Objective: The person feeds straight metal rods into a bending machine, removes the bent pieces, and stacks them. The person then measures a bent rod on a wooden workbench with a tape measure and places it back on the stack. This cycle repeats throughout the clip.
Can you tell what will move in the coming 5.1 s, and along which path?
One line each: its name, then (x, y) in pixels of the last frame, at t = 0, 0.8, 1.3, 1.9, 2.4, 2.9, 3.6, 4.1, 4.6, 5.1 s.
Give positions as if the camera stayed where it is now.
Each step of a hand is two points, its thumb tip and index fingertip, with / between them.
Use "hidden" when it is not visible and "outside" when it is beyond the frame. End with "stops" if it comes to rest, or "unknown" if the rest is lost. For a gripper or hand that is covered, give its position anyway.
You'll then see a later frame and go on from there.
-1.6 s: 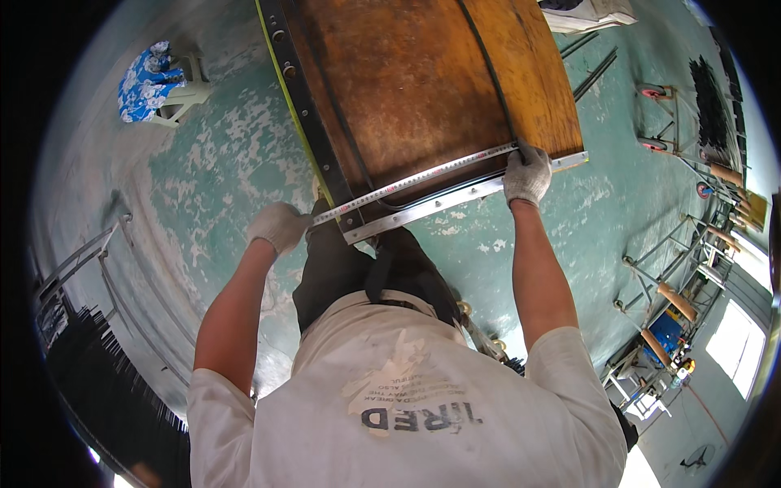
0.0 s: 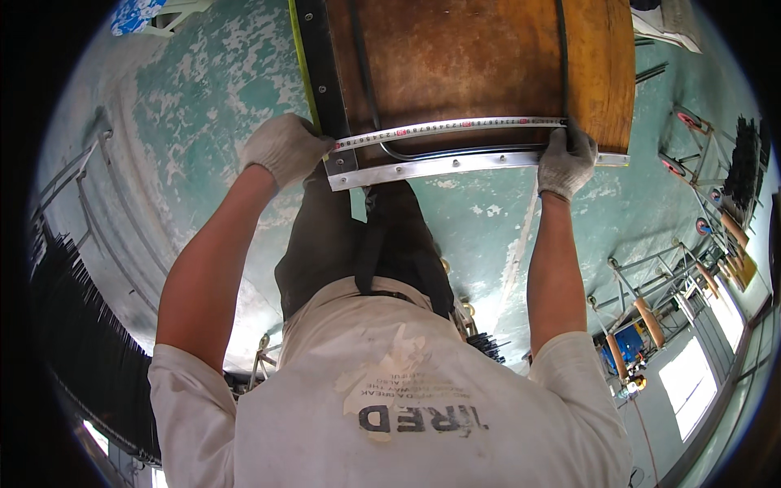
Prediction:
tape measure: (445, 126) (445, 125) (446, 124) (432, 42) (327, 92) hidden hidden hidden hidden (373, 51)
U-shaped bent metal rod: (470, 149) (468, 150) (471, 148) (476, 148) (534, 166) (501, 423) (356, 439) (317, 406) (303, 371) (319, 409)
left hand: (333, 143)/(313, 149) (334, 143)/(310, 148) (332, 140)/(307, 145) (332, 135)/(321, 147) (346, 60)/(335, 75) (404, 68)/(395, 29) (397, 130)/(406, 84) (380, 319)/(383, 316) (410, 357)/(410, 354) (354, 371)/(356, 365)
right hand: (561, 130)/(568, 118) (562, 131)/(569, 118) (561, 130)/(569, 119) (555, 124)/(560, 117) (602, 133)/(589, 135) (551, 360)/(542, 343) (333, 463)/(339, 459) (303, 430)/(306, 428) (297, 396)/(295, 392) (341, 398)/(344, 399)

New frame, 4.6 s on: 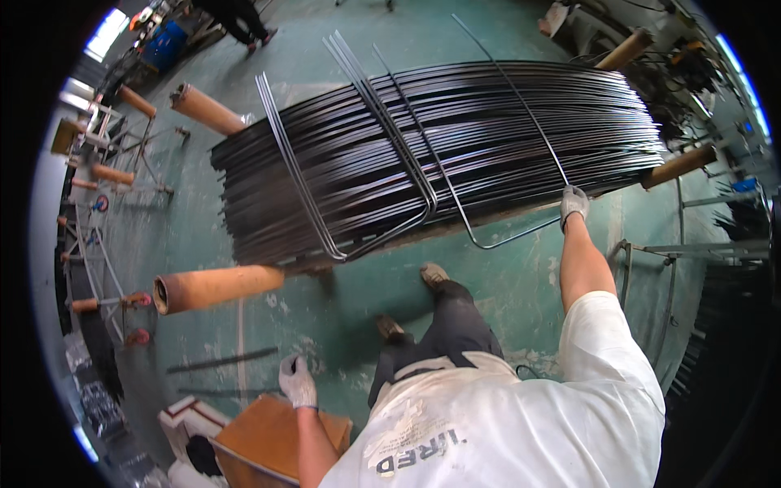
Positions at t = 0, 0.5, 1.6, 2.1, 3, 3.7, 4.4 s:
U-shaped bent metal rod: (525, 233) (523, 216) (523, 216) (523, 216) (523, 216) (523, 216) hidden
U-shaped bent metal rod: hidden hidden (378, 245) (375, 247) (347, 278) (386, 336) (323, 470)
left hand: (302, 356)/(303, 355) (374, 362)/(371, 360) (376, 349)/(374, 347) (379, 349)/(377, 347) (291, 294)/(305, 286) (317, 338)/(317, 327) outside
right hand: (570, 184)/(570, 187) (480, 187)/(477, 178) (408, 230)/(410, 227) (403, 236)/(403, 232) (390, 261)/(382, 256) (392, 256)/(394, 260) (259, 445)/(261, 440)

